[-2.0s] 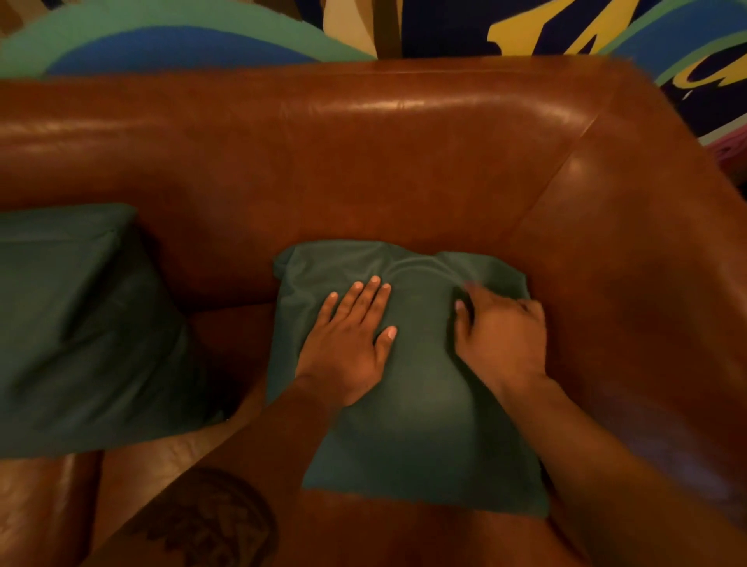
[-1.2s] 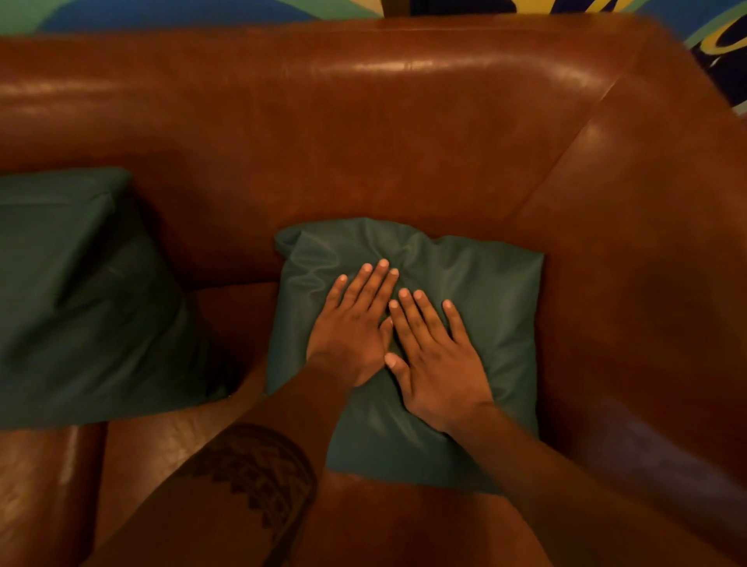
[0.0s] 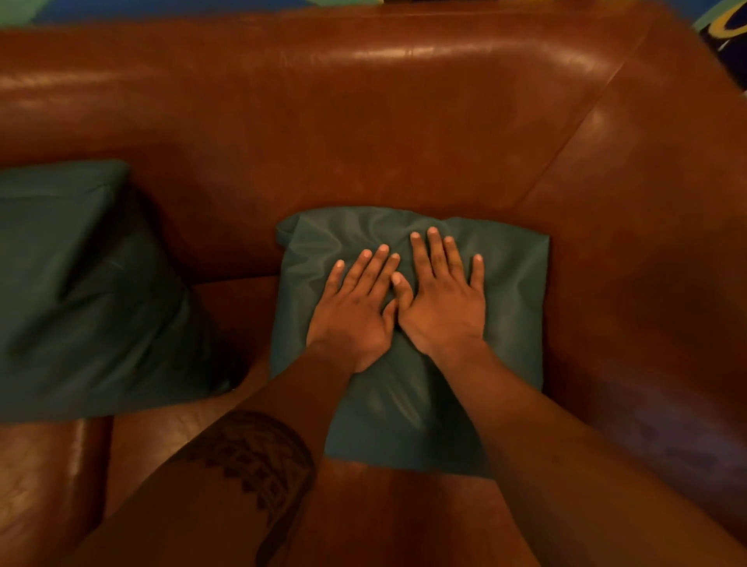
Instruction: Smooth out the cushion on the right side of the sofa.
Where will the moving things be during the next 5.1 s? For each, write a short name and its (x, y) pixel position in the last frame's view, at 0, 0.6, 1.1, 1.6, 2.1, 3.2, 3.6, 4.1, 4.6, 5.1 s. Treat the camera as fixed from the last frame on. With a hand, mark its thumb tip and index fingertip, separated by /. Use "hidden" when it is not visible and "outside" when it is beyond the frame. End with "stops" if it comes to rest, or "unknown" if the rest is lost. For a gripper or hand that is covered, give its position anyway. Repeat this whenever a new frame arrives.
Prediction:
dark green cushion: (409, 341) (412, 345) (406, 347) (408, 347) (412, 344) (378, 263) (376, 267) (383, 252) (382, 246) (383, 254)
left hand: (392, 299)/(390, 253) (397, 300)/(390, 255) (362, 305)/(350, 256) (343, 285)/(269, 256) (268, 263)/(269, 266) (168, 146)/(174, 183) (193, 149)/(190, 170) (193, 108)/(183, 154) (315, 111)/(307, 75) (303, 174)/(295, 139)
right hand: (400, 273)/(423, 233) (482, 286)/(512, 254) (410, 312)/(434, 263) (469, 273)/(532, 275) (556, 249)/(557, 256) (558, 138)/(581, 102) (527, 120)/(531, 142) (576, 95)/(563, 137) (407, 74)/(402, 70) (462, 165)/(467, 142)

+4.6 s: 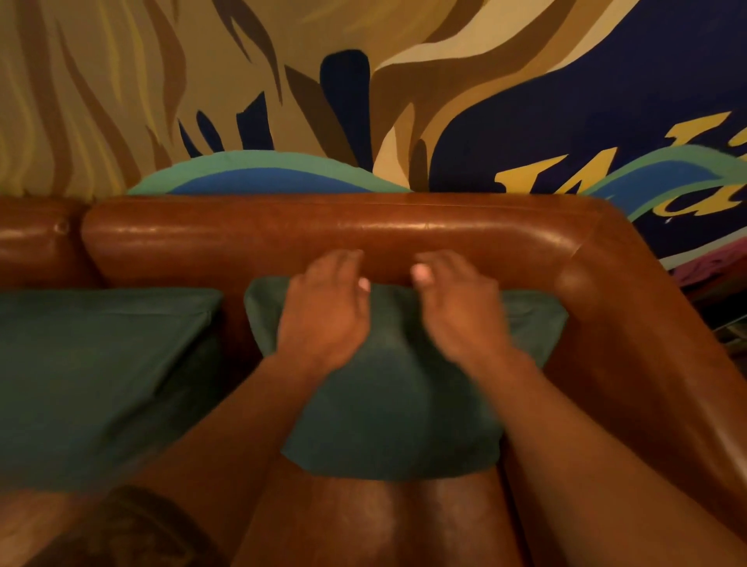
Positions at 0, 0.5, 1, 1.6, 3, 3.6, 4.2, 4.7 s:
dark green cushion: (399, 376) (397, 375) (394, 371) (393, 348) (392, 353) (396, 368) (430, 365) (407, 370)
left hand: (361, 282)/(356, 253) (345, 314)/(340, 282) (381, 415)/(390, 358) (385, 352)/(384, 308) (387, 425)/(402, 378) (327, 407)/(236, 363) (359, 408)/(325, 356) (345, 409)/(316, 365)
right hand: (424, 268)/(420, 254) (461, 314)/(466, 291) (388, 405)/(401, 350) (391, 348)/(406, 303) (403, 372)/(412, 326) (533, 364)/(568, 354) (495, 413)/(545, 356) (474, 403)/(497, 357)

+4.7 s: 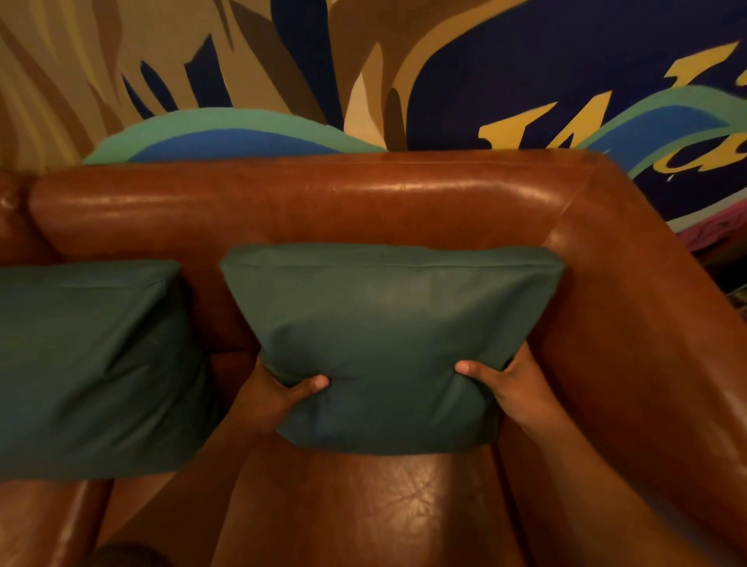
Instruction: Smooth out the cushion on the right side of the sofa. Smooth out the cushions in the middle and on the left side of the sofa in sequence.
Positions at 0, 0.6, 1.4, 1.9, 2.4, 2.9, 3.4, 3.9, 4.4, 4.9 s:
dark green cushion: (89, 369) (89, 369) (89, 369) (89, 369) (89, 369) (89, 369) (91, 361) (115, 357) (84, 375) (88, 350)
left hand: (322, 385)/(292, 340) (326, 393)/(276, 324) unknown

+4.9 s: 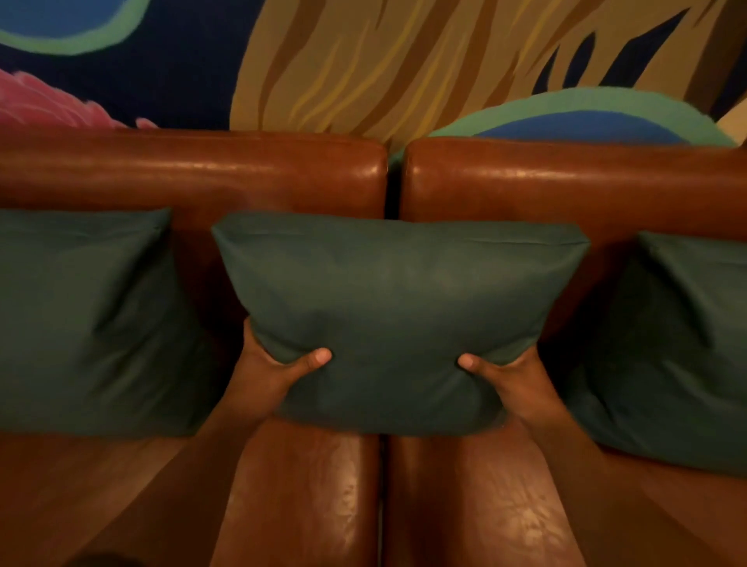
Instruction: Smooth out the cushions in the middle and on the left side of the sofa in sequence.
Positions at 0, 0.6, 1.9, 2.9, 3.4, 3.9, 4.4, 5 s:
dark green cushion: (397, 321) (397, 329) (394, 320) (405, 335) stops
dark green cushion: (91, 323) (91, 323) (91, 323) (91, 323) (91, 323) (91, 323) (92, 329) (136, 329)
left hand: (327, 355)/(278, 302) (317, 429)/(262, 323) (347, 348)/(328, 269) outside unknown
right hand: (458, 360)/(493, 307) (446, 425)/(499, 331) (427, 314)/(458, 254) outside unknown

